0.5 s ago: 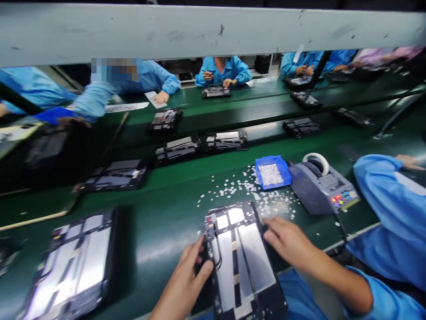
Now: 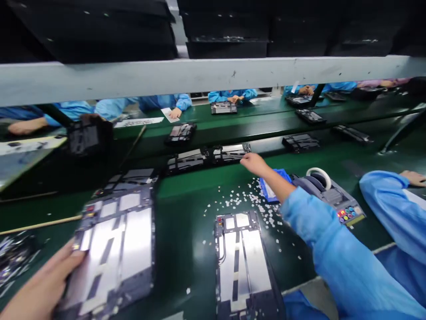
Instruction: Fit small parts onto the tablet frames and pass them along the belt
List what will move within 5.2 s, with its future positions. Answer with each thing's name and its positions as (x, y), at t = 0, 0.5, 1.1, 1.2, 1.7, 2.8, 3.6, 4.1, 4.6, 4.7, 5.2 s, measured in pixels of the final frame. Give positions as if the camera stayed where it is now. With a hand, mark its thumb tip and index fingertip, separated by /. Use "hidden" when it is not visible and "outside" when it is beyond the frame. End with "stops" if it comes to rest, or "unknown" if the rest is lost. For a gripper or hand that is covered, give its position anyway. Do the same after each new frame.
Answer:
black tablet frame with silver plates: (168, 274) (78, 270) stops
black tablet frame with silver plates: (230, 154) (233, 154) (244, 269) (243, 288) (247, 282) stops
right hand: (241, 164)/(242, 163) (243, 143)/(244, 146) outside/(255, 295) outside/(268, 299) (276, 262)/(271, 251) (229, 222)/(227, 220) (224, 218)/(224, 220) (225, 243)/(219, 244) (231, 236)/(226, 236) (232, 236)/(227, 235) (230, 239)/(226, 240)

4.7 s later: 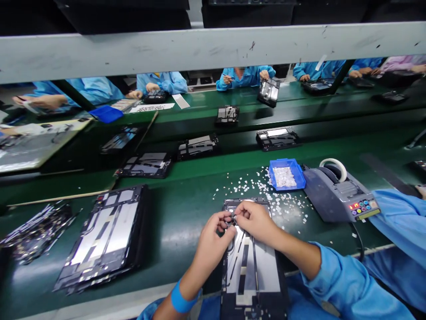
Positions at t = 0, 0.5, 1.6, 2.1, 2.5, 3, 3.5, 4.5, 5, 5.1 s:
small strip of tape: hidden hidden hidden hidden hidden hidden hidden hidden (355, 224) (325, 224)
left hand: (230, 224)/(231, 217) (231, 223)/(233, 226) (230, 223)/(231, 225) (226, 220)/(227, 222) (217, 219)/(223, 215) (223, 220)/(231, 212) (220, 219)/(231, 212) (237, 203)/(228, 201) unknown
right hand: (239, 218)/(235, 217) (237, 220)/(233, 221) (238, 219)/(237, 223) (279, 182)/(277, 186) (237, 206)/(240, 213) (239, 208)/(241, 215) (240, 211)/(237, 213) (372, 226)/(369, 231) (355, 222)/(352, 230) (331, 225)/(326, 232)

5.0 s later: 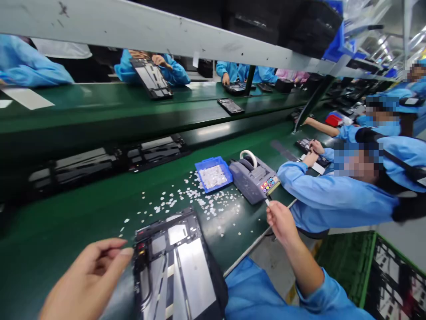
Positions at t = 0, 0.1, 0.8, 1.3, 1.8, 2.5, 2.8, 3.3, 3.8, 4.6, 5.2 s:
black tablet frame with silver plates: (176, 276) (176, 276) (176, 276) (176, 276) (176, 276) (176, 276) (176, 276) (176, 276) (176, 276) (176, 276) (181, 295)
small strip of tape: (268, 203) (247, 214) hidden hidden hidden hidden hidden hidden hidden hidden hidden
right hand: (267, 202)/(268, 207) (249, 213)/(249, 220) (164, 241)/(150, 243) (167, 245)/(155, 242) (168, 243)/(157, 242) (168, 243)/(158, 241) (169, 242)/(158, 240) (168, 241)/(158, 240) (168, 241)/(159, 241) (169, 239)/(160, 239) (204, 285)/(191, 269)

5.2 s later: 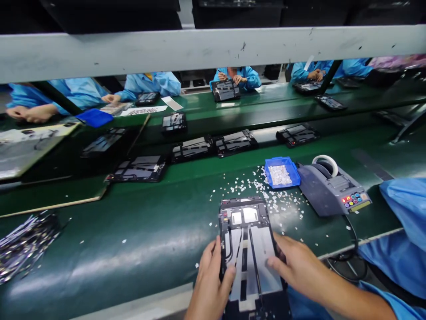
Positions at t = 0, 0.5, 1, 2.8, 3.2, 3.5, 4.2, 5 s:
black tablet frame with silver plates: (250, 260) (177, 260) (81, 260) stops
black tablet frame with silver plates: (235, 142) (232, 142) (233, 138) (247, 235) (247, 285) hidden hidden hidden
black tablet frame with silver plates: (296, 134) (296, 134) (296, 134) (251, 124) (257, 231) (251, 255) stops
right hand: (273, 262)/(262, 243) (241, 142)/(245, 141) (247, 130)/(247, 133) (267, 120)/(266, 124) (282, 273)/(264, 253) unknown

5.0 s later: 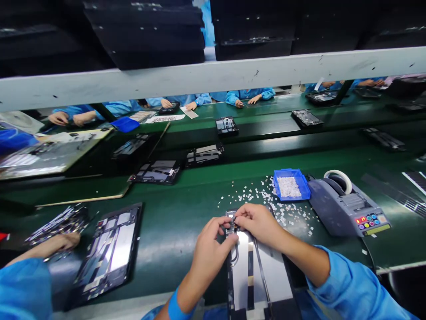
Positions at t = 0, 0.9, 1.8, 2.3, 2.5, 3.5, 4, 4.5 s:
left hand: (231, 228)/(232, 222) (232, 226)/(235, 232) (230, 230)/(233, 233) (231, 225)/(230, 230) (232, 227)/(233, 230) (227, 228)/(230, 226) (221, 225)/(228, 218) (221, 227)/(231, 220)
right hand: (237, 222)/(235, 221) (252, 210)/(251, 216) (239, 222)/(239, 227) (265, 208)/(263, 212) (242, 222)/(242, 227) (250, 207)/(252, 216) (238, 215)/(242, 223) (239, 214)/(238, 218)

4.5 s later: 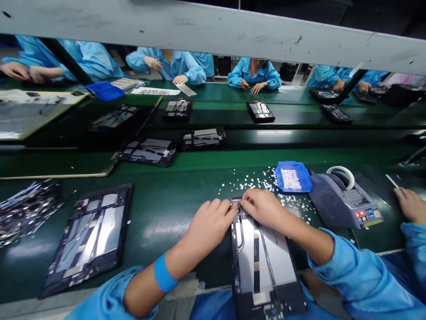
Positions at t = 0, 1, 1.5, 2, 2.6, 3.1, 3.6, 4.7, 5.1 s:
small strip of tape: hidden hidden (365, 227) (369, 234) (263, 211) hidden hidden hidden hidden
left hand: (225, 214)/(235, 208) (235, 203)/(232, 203) (238, 192)/(231, 193) (230, 188)/(223, 186) (244, 208)/(241, 213) (237, 202)/(235, 204) (242, 200)/(241, 205) (240, 200)/(237, 196) (229, 217)/(223, 201)
right hand: (244, 202)/(243, 206) (250, 215)/(234, 211) (372, 233)/(367, 235) (374, 230)/(371, 237) (269, 212)/(262, 210) (251, 205)/(244, 202) (254, 204)/(245, 201) (255, 204)/(245, 200) (285, 210)/(276, 204)

